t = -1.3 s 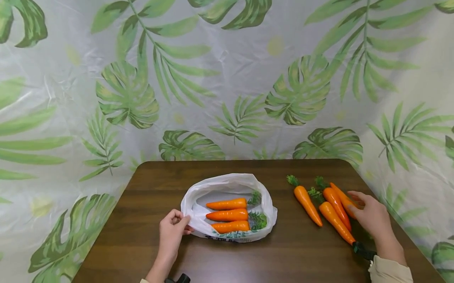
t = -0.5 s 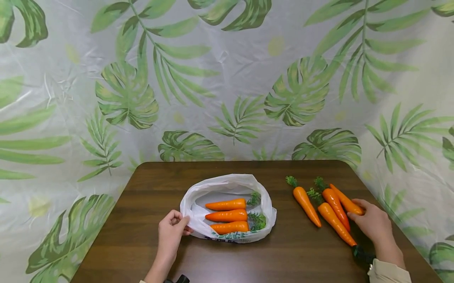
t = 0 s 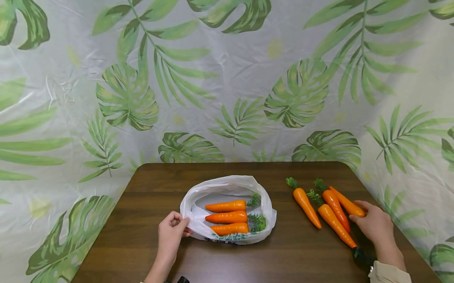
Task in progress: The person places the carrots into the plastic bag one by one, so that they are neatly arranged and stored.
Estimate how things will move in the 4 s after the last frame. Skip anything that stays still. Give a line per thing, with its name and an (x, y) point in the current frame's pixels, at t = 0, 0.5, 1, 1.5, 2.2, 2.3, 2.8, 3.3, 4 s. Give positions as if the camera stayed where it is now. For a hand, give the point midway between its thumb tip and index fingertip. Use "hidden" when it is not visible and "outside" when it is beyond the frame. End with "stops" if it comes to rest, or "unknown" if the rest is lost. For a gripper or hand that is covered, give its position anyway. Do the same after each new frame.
slim orange carrot: (348, 203) (347, 201) (345, 197) (335, 191) (314, 185) (311, 184) (295, 181) (280, 177) (256, 180)
right hand: (353, 207) (353, 206) (351, 203) (340, 197) (323, 190) (320, 189) (306, 185) (291, 181) (268, 183)

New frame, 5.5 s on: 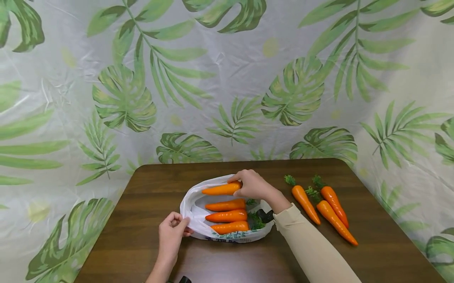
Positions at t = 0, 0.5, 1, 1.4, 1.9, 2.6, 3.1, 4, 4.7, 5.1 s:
right hand: (234, 188) (232, 190) (233, 191) (236, 189) (235, 187) (258, 178) (281, 182) (301, 195) (302, 200) (300, 200)

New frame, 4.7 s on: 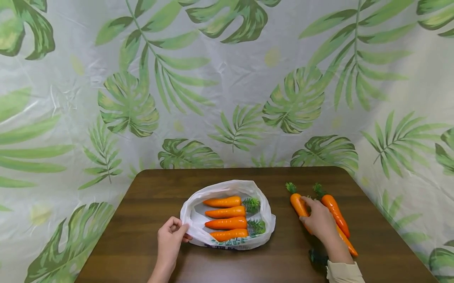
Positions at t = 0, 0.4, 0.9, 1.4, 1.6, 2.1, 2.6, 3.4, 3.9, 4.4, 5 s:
orange carrot with green top: (300, 207) (297, 208) (296, 207) (292, 203) (290, 202) (283, 200) (269, 196) (240, 198) (226, 207) (221, 219) (216, 223)
right hand: (302, 207) (300, 208) (299, 206) (296, 202) (293, 201) (286, 200) (274, 198) (245, 200) (234, 207) (230, 215) (225, 220)

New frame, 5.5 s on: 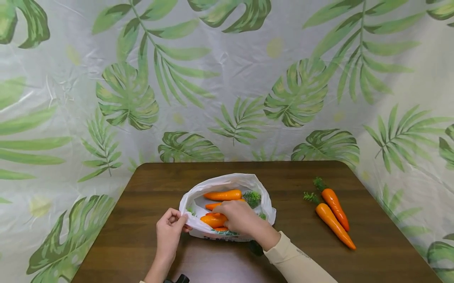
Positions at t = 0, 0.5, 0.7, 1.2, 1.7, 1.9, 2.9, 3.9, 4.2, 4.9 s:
orange carrot with green top: (333, 224) (333, 224) (333, 224) (333, 224) (333, 224) (333, 224) (331, 219) (325, 221) stops
right hand: (222, 217) (233, 207) (241, 201) (270, 194) (296, 196) (304, 198) (319, 211) (324, 215) (322, 217) (319, 216)

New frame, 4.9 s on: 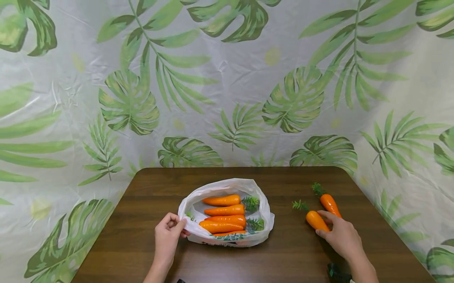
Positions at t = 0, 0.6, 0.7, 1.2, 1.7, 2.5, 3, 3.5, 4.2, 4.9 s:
orange carrot with green top: (319, 223) (318, 216) (316, 215) (307, 212) (293, 204) (262, 194) (241, 194) (223, 193) (214, 206) (210, 212)
right hand: (318, 220) (317, 213) (316, 213) (306, 207) (294, 200) (262, 193) (242, 193) (225, 192) (214, 203) (209, 208)

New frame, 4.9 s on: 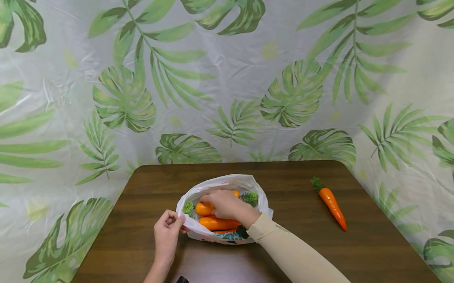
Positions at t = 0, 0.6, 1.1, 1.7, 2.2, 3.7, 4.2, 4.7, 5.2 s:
right hand: (208, 205) (211, 201) (225, 195) (243, 190) (262, 188) (312, 195) (326, 197) (332, 202) (331, 204)

